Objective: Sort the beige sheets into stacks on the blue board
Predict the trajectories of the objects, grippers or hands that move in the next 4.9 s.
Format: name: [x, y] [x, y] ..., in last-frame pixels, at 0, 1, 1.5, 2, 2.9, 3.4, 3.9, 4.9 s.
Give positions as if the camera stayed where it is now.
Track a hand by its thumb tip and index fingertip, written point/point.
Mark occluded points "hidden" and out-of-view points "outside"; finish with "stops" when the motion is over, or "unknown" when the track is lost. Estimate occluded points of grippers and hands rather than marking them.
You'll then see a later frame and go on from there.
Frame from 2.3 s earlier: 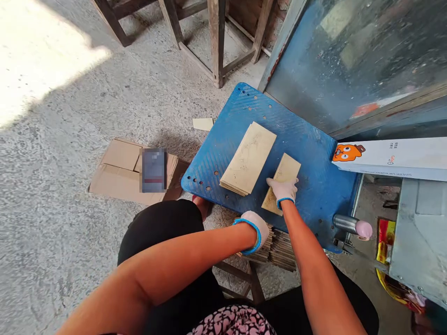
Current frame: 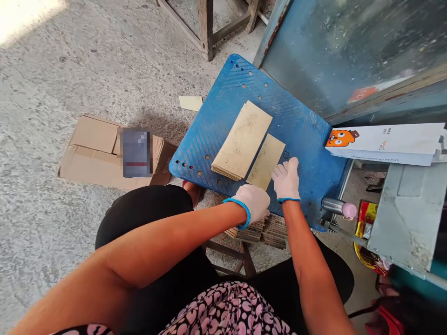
beige rectangular sheet: hidden hidden hidden hidden hidden hidden [263, 262] [278, 209]
left hand: [267, 213]/[260, 205] [302, 266]/[293, 260] [301, 259]/[291, 256] [290, 225]/[284, 221] [263, 223]/[268, 214] [259, 222]/[265, 215] unknown
right hand: [295, 158]/[281, 160] [323, 201]/[295, 184] [310, 203]/[302, 199] [243, 248]/[266, 234] [235, 235]/[266, 230] [236, 244]/[264, 231] [251, 268]/[283, 243] [252, 221]/[291, 208]

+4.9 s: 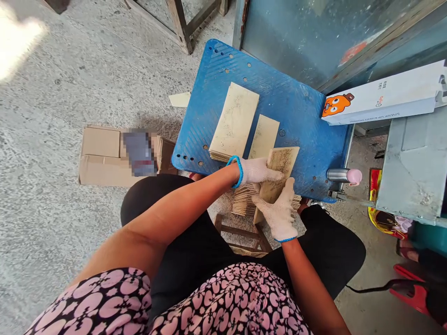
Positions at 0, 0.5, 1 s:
beige rectangular sheet: [277, 181] [276, 155] [266, 143]
right hand: [254, 196]/[290, 179] [263, 158]/[283, 153] [253, 144]/[275, 143]

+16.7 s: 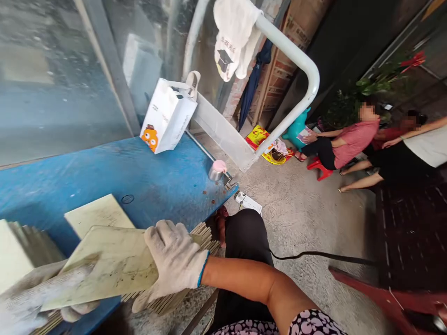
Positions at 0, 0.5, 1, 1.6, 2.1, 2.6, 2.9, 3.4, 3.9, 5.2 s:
beige rectangular sheet: [108, 265] [132, 248] [150, 220] [132, 226] [126, 227] [123, 228] [119, 225] stops
right hand: [135, 310]/[144, 237] [134, 301]/[145, 234] [126, 259]/[161, 198] [98, 253]/[137, 209] [88, 253]/[128, 211] [81, 255]/[113, 214] [102, 241]/[118, 222] [198, 291]/[197, 288] [197, 292]/[190, 287] [168, 263]/[171, 263]

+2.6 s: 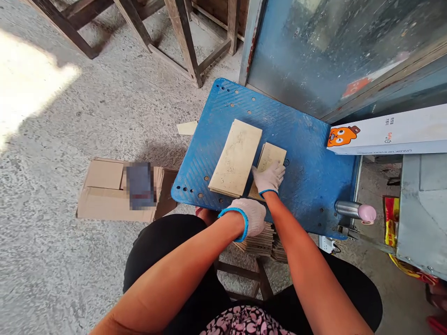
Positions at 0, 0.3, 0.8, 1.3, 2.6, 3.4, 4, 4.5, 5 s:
beige rectangular sheet: hidden hidden hidden hidden [282, 249] [286, 195] [281, 169] [271, 170] [270, 170]
left hand: [263, 224]/[257, 219] [262, 221]/[255, 216] [259, 234]/[255, 223] [263, 234]/[262, 227] unknown
right hand: [253, 167]/[278, 161] [274, 178]/[281, 173] [268, 266]/[265, 261] [266, 266]/[262, 253] [311, 256]/[303, 251] [273, 208]/[297, 190] [268, 180]/[288, 169] [257, 173]/[286, 163] [259, 167]/[285, 159]

